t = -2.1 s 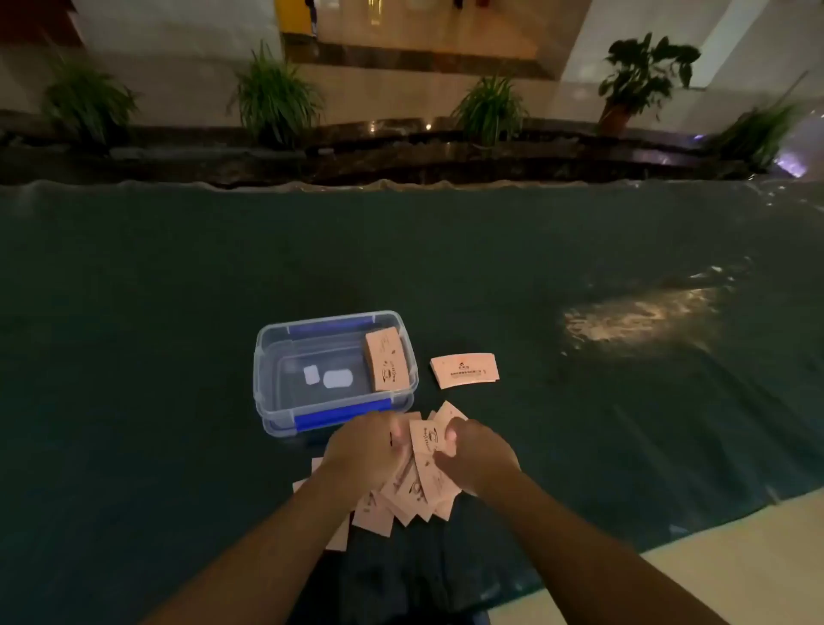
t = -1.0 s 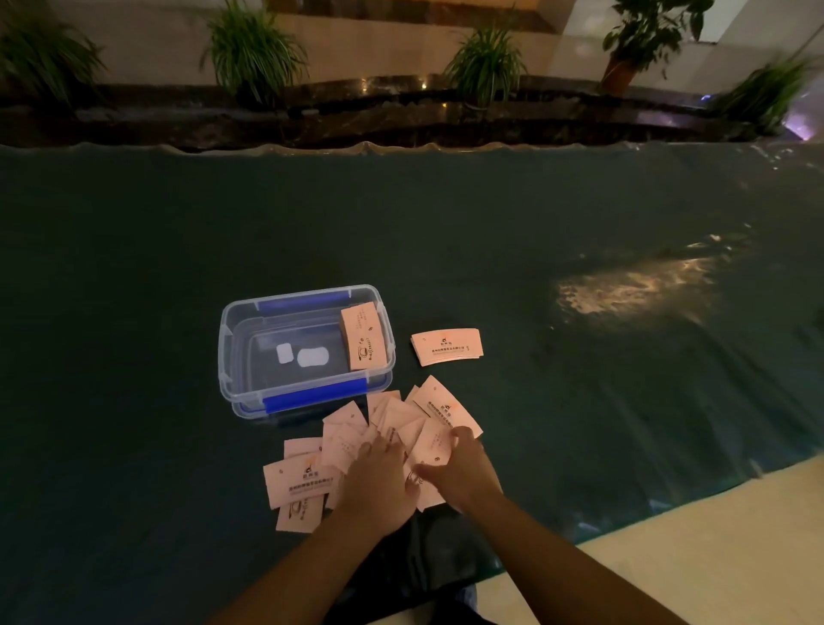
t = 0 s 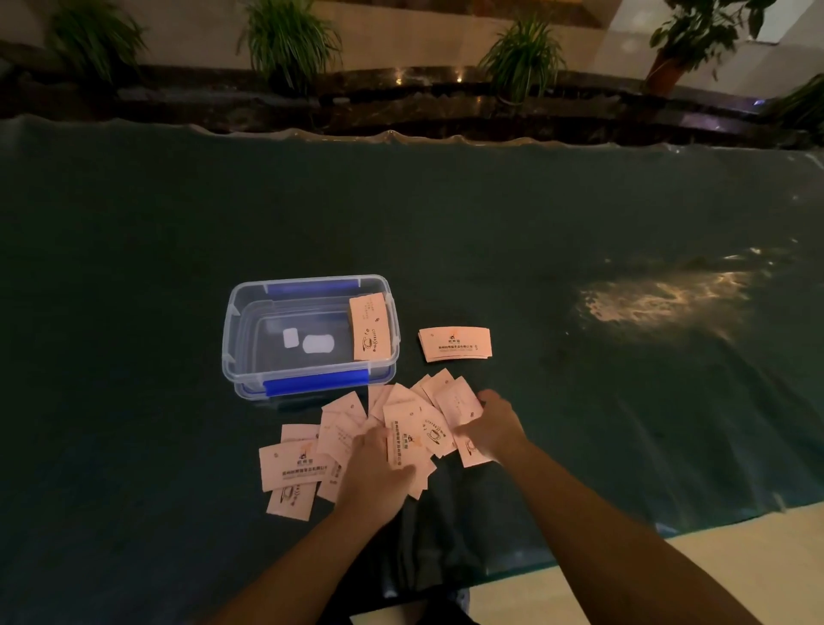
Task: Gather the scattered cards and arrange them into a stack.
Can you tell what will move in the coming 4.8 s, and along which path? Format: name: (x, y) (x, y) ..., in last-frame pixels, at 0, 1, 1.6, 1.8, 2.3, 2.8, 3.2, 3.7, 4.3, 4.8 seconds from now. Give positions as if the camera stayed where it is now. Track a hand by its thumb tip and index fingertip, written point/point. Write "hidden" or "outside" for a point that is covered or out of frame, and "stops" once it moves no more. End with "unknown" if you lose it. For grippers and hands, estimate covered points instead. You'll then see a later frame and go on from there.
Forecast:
bunch of pink cards: (431, 419) (427, 421) (469, 417) (463, 412) (463, 417) (480, 442) (479, 441) (454, 417) (448, 420) (480, 440)
left hand: (411, 462)/(388, 427) (422, 463)/(414, 431) (437, 449)/(423, 421) (458, 438)/(436, 409) (470, 441)/(450, 411) (440, 432)/(424, 405) (439, 442)/(423, 417) (456, 440)/(435, 418) (462, 439)/(434, 420) (453, 467)/(441, 446)
right hand: (454, 429)/(476, 394) (423, 434)/(438, 397) (471, 419)/(475, 393) (467, 421)/(473, 391) (466, 435)/(476, 416) (481, 453)/(481, 440) (482, 454)/(478, 438) (455, 429)/(464, 416) (447, 432)/(457, 416) (479, 444)/(486, 428)

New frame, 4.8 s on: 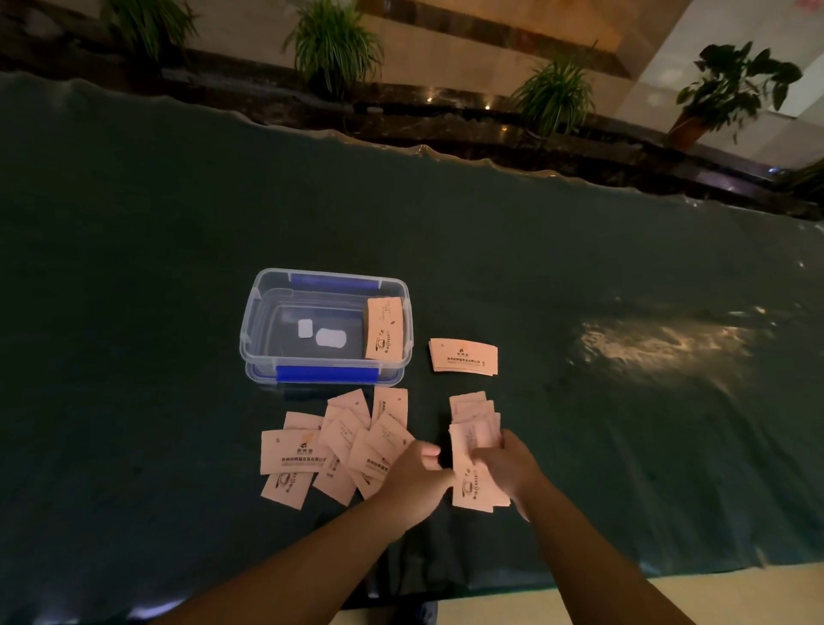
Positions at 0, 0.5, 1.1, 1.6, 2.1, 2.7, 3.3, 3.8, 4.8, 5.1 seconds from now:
bunch of pink cards: (476, 455) (421, 471) (435, 482) (440, 443) (435, 444) (397, 459) (387, 459) (417, 456) (413, 469) (404, 467)
left hand: (451, 476)/(440, 454) (394, 491)/(394, 483) (404, 484)/(401, 465) (412, 452)/(409, 433) (421, 463)/(415, 436) (352, 462)/(338, 447) (370, 465)/(357, 421) (373, 458)/(359, 429) (381, 483)/(381, 462) (383, 484)/(378, 451)
right hand: (476, 458)/(484, 443) (419, 470)/(425, 448) (429, 485)/(440, 457) (442, 446)/(438, 432) (432, 447)/(437, 433) (394, 458)/(394, 429) (383, 470)/(393, 433) (419, 455)/(412, 434) (418, 470)/(411, 451) (406, 470)/(402, 447)

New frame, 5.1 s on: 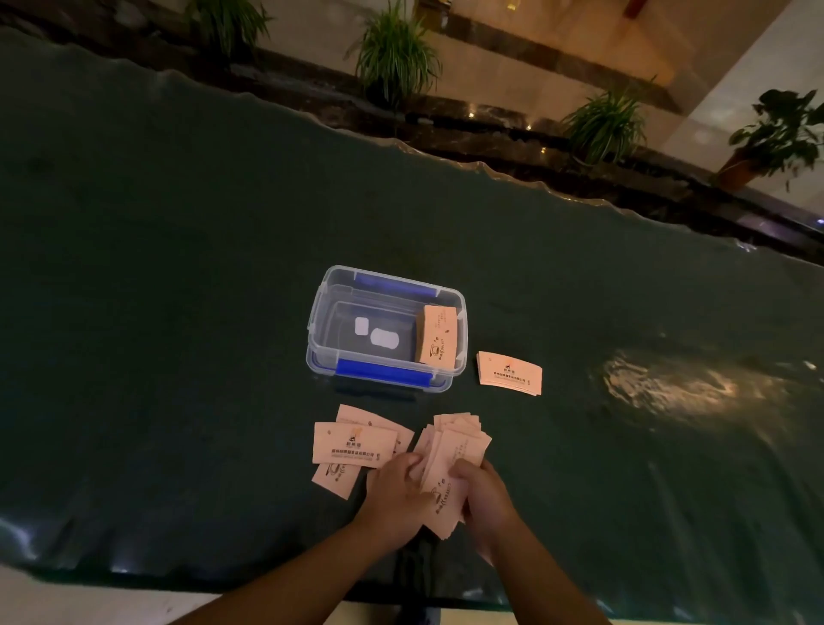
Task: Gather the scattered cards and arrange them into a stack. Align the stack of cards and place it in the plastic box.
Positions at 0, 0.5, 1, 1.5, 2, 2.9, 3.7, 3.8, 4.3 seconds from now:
bunch of pink cards: (449, 473) (428, 456) (382, 450) (389, 463) (379, 461) (342, 414) (507, 406) (527, 408) (538, 381)
left hand: (430, 486)/(425, 454) (366, 469)/(355, 436) (347, 446)/(338, 425) (344, 456)/(329, 421) (358, 441)/(341, 432) (344, 398)/(350, 389) (519, 417)/(489, 382) (539, 421)/(498, 385) (540, 373)/(506, 372)
right hand: (451, 477)/(446, 453) (424, 459)/(423, 426) (373, 465)/(379, 431) (388, 467)/(397, 442) (385, 460)/(391, 443) (345, 410)/(350, 376) (525, 428)/(525, 405) (546, 429)/(543, 408) (551, 385)/(552, 373)

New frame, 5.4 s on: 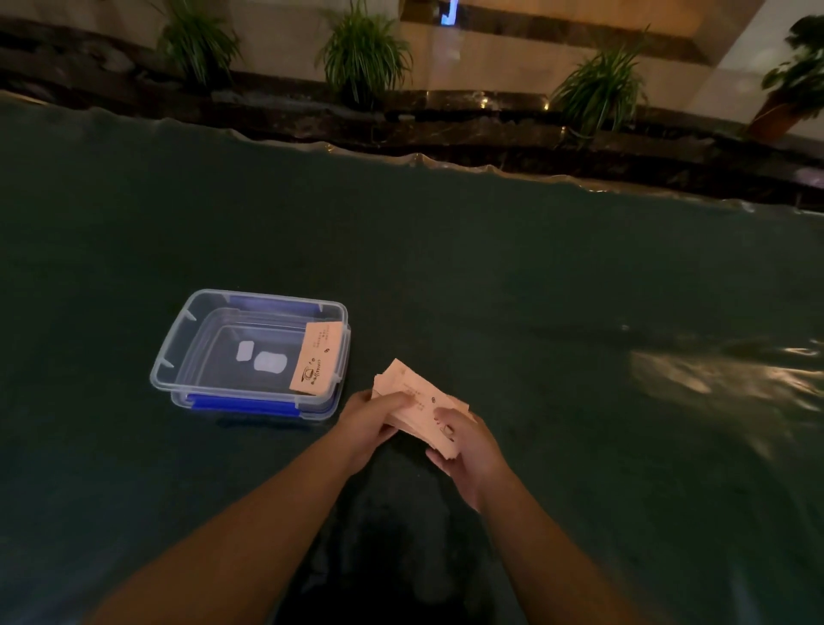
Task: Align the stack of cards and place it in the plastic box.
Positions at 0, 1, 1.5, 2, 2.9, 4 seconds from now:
bunch of pink cards: (420, 406) (402, 432) (386, 450) (393, 450) (384, 436) (400, 466)
left hand: (411, 402)/(392, 397) (401, 491)/(399, 408) (403, 510)/(378, 392) (401, 481)/(402, 416) (384, 479)/(392, 432) (386, 505)/(361, 410)
right hand: (432, 418)/(444, 410) (378, 496)/(395, 418) (364, 502)/(396, 411) (375, 485)/(392, 417) (389, 495)/(402, 442) (418, 501)/(445, 418)

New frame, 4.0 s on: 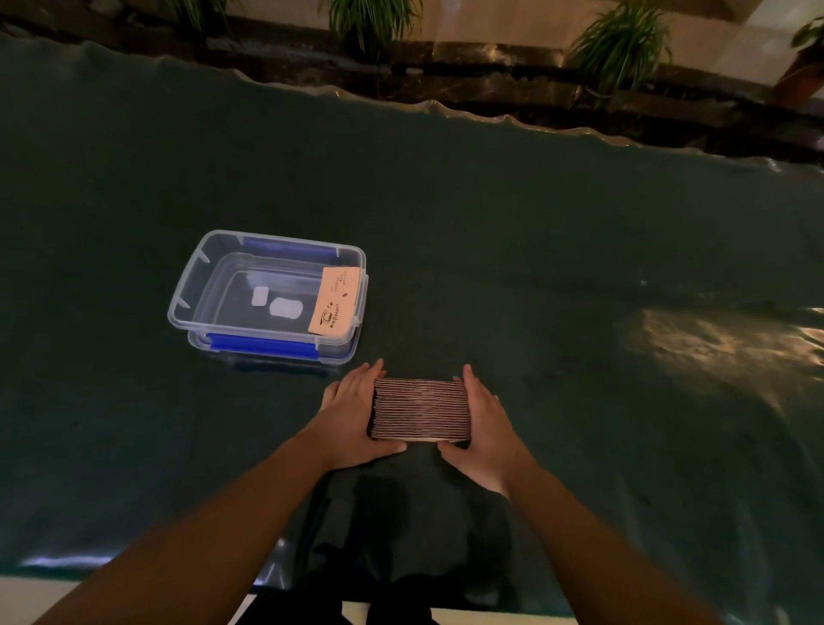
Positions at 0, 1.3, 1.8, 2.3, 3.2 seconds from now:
bunch of pink cards: (420, 410) (428, 397) (365, 311) (263, 257) (277, 291)
left hand: (407, 446)/(380, 357) (406, 435)/(398, 369) (348, 327)/(357, 293) (250, 249)/(271, 244) (271, 277)/(280, 280)
right hand: (438, 443)/(465, 365) (434, 445)/(453, 386) (363, 374)/(386, 330) (252, 278)/(284, 236) (264, 281)/(284, 288)

